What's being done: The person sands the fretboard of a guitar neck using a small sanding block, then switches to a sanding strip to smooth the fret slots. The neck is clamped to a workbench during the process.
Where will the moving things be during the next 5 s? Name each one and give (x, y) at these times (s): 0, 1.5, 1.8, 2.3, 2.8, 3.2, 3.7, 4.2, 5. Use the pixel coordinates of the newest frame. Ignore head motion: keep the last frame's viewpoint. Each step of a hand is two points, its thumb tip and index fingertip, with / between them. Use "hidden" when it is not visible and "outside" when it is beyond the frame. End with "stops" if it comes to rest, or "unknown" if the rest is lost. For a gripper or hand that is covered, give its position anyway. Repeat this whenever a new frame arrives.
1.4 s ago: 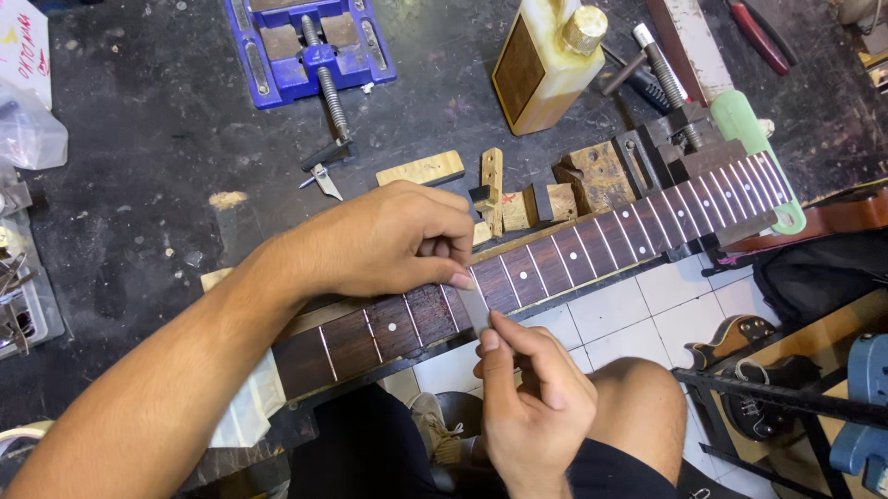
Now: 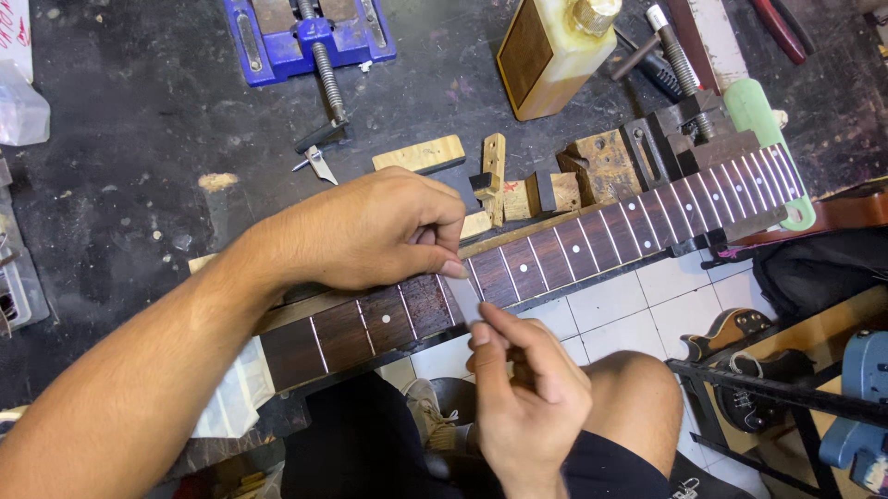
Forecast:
left hand: (464, 276)/(430, 263) (451, 266)/(425, 269) (456, 260)/(433, 262) (457, 255)/(432, 264) (457, 256)/(433, 263) (453, 255)/(428, 260) (454, 253)/(430, 260) (453, 255)/(431, 264) (456, 264)/(430, 268)

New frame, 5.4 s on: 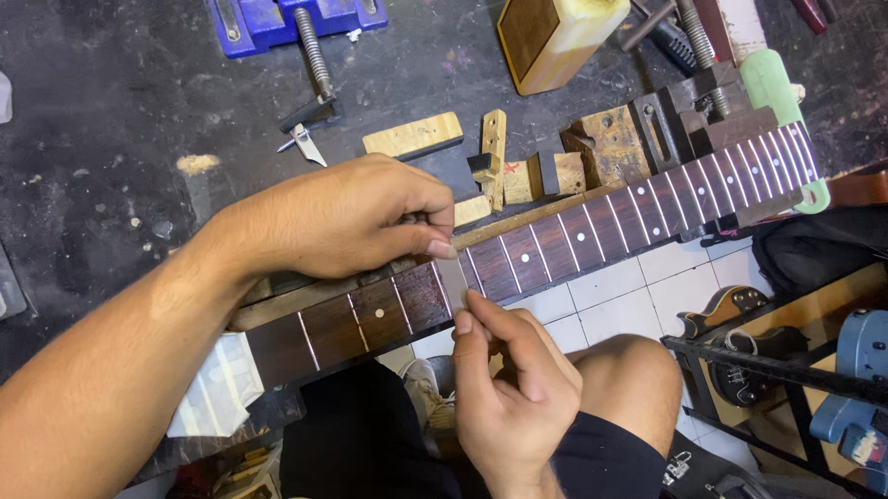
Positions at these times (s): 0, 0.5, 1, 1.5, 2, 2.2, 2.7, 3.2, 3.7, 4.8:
thin grey metal scraper strip: (452, 283) (464, 280) (462, 282) (471, 286) (458, 294) (453, 293) (452, 293) (468, 293) (459, 298) (454, 295)
left hand: (453, 251)/(425, 255) (457, 249)/(434, 256) (458, 251)/(434, 256) (467, 257)/(438, 251) (457, 262)/(419, 257) (454, 261)/(417, 256) (451, 262)/(418, 257) (465, 266)/(433, 257) (460, 274)/(432, 262) (459, 271)/(437, 257)
right hand: (467, 313)/(467, 299) (482, 308)/(488, 288) (477, 316)/(486, 294) (483, 318)/(491, 298) (471, 327)/(476, 310) (468, 326)/(473, 308) (469, 322)/(472, 309) (479, 326)/(485, 307) (471, 327)/(474, 311) (467, 324)/(470, 309)

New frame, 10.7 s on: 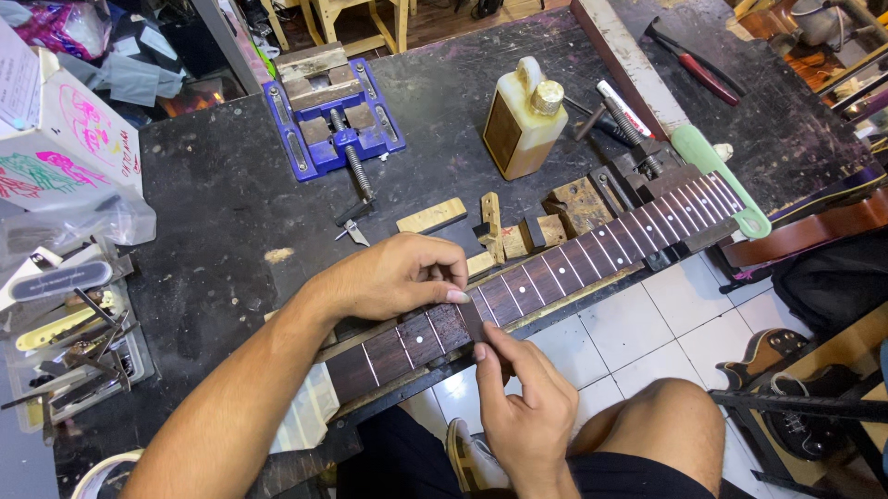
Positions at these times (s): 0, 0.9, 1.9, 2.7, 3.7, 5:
thin grey metal scraper strip: (470, 320) (458, 314) (453, 322) (437, 306) (458, 313) (437, 317)
left hand: (466, 299)/(453, 298) (454, 298)/(450, 297) (447, 304)/(436, 301) (438, 282)/(427, 285) (456, 293)/(446, 293) (435, 296)/(422, 296)
right hand: (482, 345)/(485, 328) (469, 354)/(465, 332) (462, 348)/(461, 331) (444, 337)/(446, 310) (468, 336)/(471, 317) (448, 343)/(447, 321)

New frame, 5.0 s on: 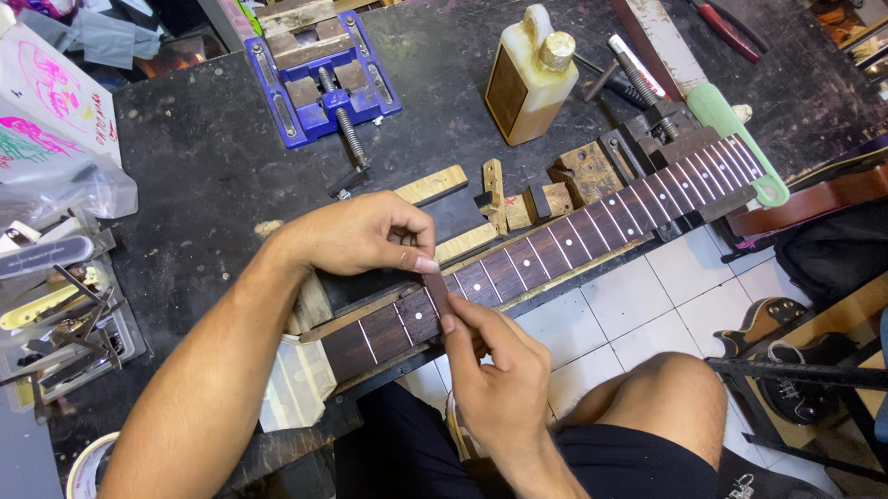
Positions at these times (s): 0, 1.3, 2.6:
thin grey metal scraper strip: (437, 292) (453, 302) (444, 306)
left hand: (435, 270)/(422, 271) (448, 283)/(434, 280) (442, 285)/(418, 286)
right hand: (449, 320)/(448, 298) (466, 331)/(469, 308) (455, 334)/(457, 316)

